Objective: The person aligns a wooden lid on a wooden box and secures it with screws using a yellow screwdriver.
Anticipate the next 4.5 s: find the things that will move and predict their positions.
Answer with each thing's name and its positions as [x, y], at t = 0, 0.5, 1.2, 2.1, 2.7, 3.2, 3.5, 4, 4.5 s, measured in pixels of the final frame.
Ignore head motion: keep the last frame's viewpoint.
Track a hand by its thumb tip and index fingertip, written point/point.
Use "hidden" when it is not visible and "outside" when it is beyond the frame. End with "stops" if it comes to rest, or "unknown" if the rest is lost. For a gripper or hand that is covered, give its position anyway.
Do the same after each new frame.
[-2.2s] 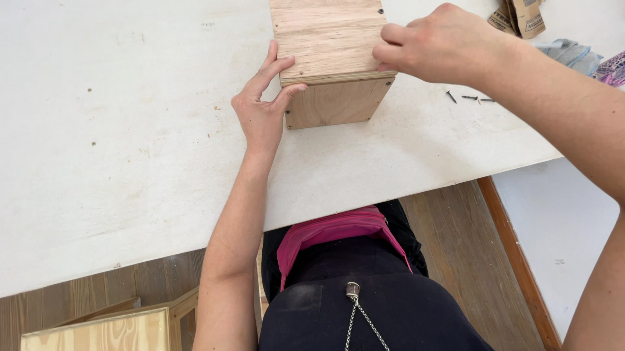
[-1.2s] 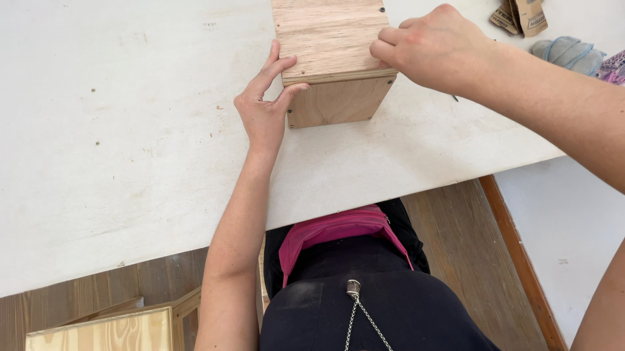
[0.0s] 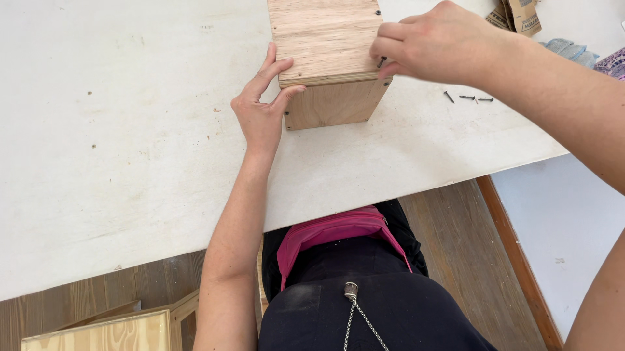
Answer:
yellow screwdriver: hidden [538, 46] [521, 38] [494, 103] [484, 128] [448, 97] hidden hidden hidden
dark metal screw: [382, 61] hidden hidden [428, 94] [422, 82] stops
dark metal screw: [449, 97] [449, 97] [449, 97] [448, 93] [448, 91] [385, 56] [382, 58] hidden hidden
right hand: [399, 60]/[395, 56] [411, 50]/[398, 58] [411, 44]/[396, 58] [431, 95]/[434, 96] [450, 92]/[447, 84] [385, 56]/[381, 57] [384, 56]/[383, 60] [377, 59]/[400, 58] [406, 53]/[395, 57]

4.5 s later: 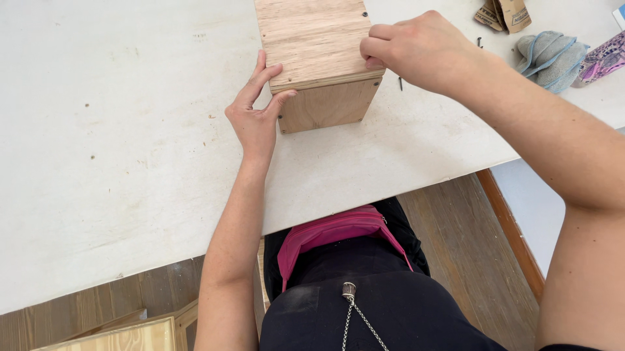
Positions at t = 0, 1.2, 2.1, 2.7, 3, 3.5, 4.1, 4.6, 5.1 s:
yellow screwdriver: hidden hidden hidden hidden hidden hidden hidden [445, 118] [460, 159]
left hand: [292, 87]/[280, 67] [294, 87]/[280, 67] [294, 88]/[281, 68] [294, 88]/[282, 69] [294, 88]/[281, 68] [295, 88]/[282, 68] [297, 88]/[282, 67] [285, 83]/[289, 69] [416, 188]/[414, 171]
right hand: [396, 54]/[385, 58] [366, 71]/[380, 57] [387, 58]/[388, 60] [356, 70]/[391, 64] [370, 63]/[385, 62] [381, 58]/[379, 63] [366, 66]/[388, 63] [381, 55]/[369, 32] [540, 137]/[513, 127]

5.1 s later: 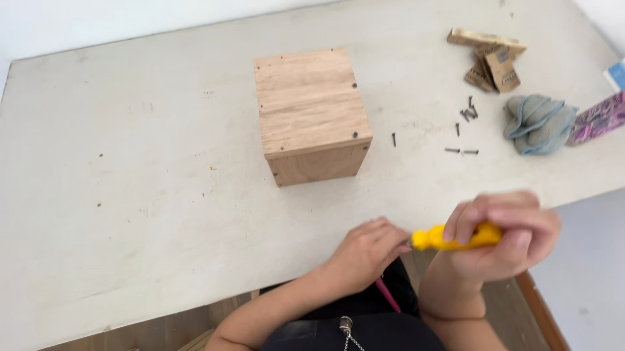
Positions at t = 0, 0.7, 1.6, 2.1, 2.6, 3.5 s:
yellow screwdriver: [444, 237] [448, 81] [424, 65] [403, 63] [393, 66] [395, 59]
left hand: [409, 251]/[407, 233] [357, 161]/[351, 138] [352, 157]/[353, 137] [352, 159]/[353, 140] [350, 158]/[354, 138] [348, 131]/[351, 143]
right hand: [519, 225]/[494, 210] [476, 78]/[505, 36] [447, 61]/[461, 22] [416, 69]/[418, 18] [397, 64]/[379, 41] [395, 65]/[384, 24]

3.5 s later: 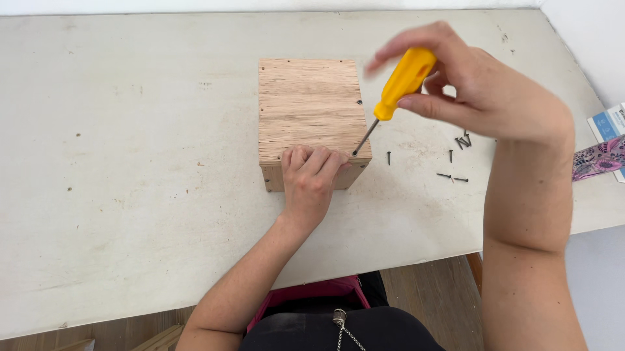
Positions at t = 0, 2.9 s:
yellow screwdriver: [396, 91] [379, 103]
dark metal screw: [354, 153] [349, 140]
left hand: [339, 149]/[341, 161] [328, 141]/[325, 140]
right hand: [396, 97]/[390, 55] [384, 73]/[415, 88]

